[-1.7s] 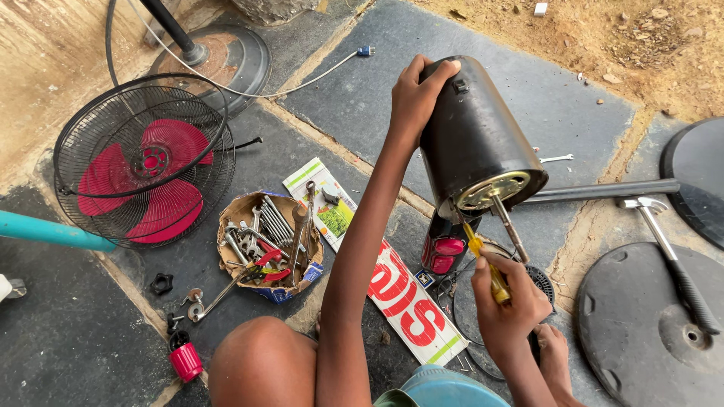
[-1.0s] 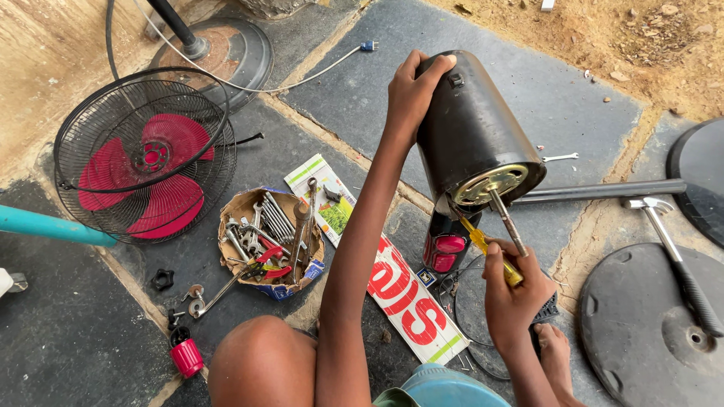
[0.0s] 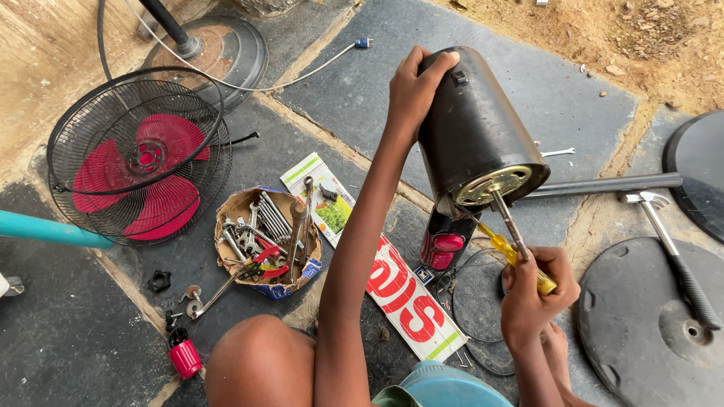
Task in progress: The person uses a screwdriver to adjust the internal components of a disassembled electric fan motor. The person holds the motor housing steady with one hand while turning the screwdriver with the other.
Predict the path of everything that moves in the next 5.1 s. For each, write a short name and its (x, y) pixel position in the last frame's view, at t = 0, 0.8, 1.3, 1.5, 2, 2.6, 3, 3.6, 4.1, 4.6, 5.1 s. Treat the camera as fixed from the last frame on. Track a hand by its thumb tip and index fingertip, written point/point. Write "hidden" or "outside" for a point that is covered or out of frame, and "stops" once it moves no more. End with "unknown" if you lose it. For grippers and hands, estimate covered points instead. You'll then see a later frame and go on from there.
yellow-handled screwdriver: (511, 254) (511, 251) (513, 256) (524, 261) (538, 254) (519, 257) (515, 255) (513, 256) (516, 260) (513, 263) (536, 258)
right hand: (529, 252)/(521, 257) (530, 247)/(518, 255) (533, 254)/(521, 259) (547, 259)/(533, 262) (558, 253)/(542, 252) (537, 255)/(525, 257) (535, 251)/(522, 255) (531, 253)/(520, 258) (537, 256)/(523, 261) (535, 260)/(522, 265) (552, 252)/(537, 256)

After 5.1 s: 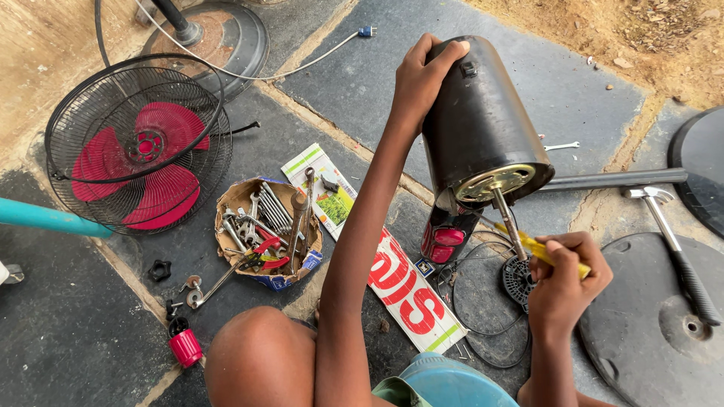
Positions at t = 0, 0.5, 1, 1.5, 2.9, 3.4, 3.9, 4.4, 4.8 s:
black fan motor housing: (484, 119) (474, 107) (468, 103) (473, 107) (477, 109) (475, 110) (470, 109) (474, 108) (472, 115)
yellow-handled screwdriver: (541, 250) (500, 222) (485, 215) (474, 217) (472, 218) (475, 215) (466, 215) (470, 210) (461, 213)
left hand: (461, 48)/(447, 64) (442, 37)/(431, 54) (429, 37)/(416, 56) (438, 38)/(426, 57) (446, 38)/(434, 56) (443, 40)/(433, 56) (438, 37)/(427, 55) (435, 38)/(422, 56) (446, 40)/(432, 57)
right hand: (558, 243)/(542, 248) (512, 228)/(507, 224) (495, 223)/(491, 217) (489, 223)/(481, 217) (485, 229)/(481, 221) (485, 225)/(481, 219) (478, 225)/(473, 219) (482, 220)/(477, 215) (474, 223)/(467, 214)

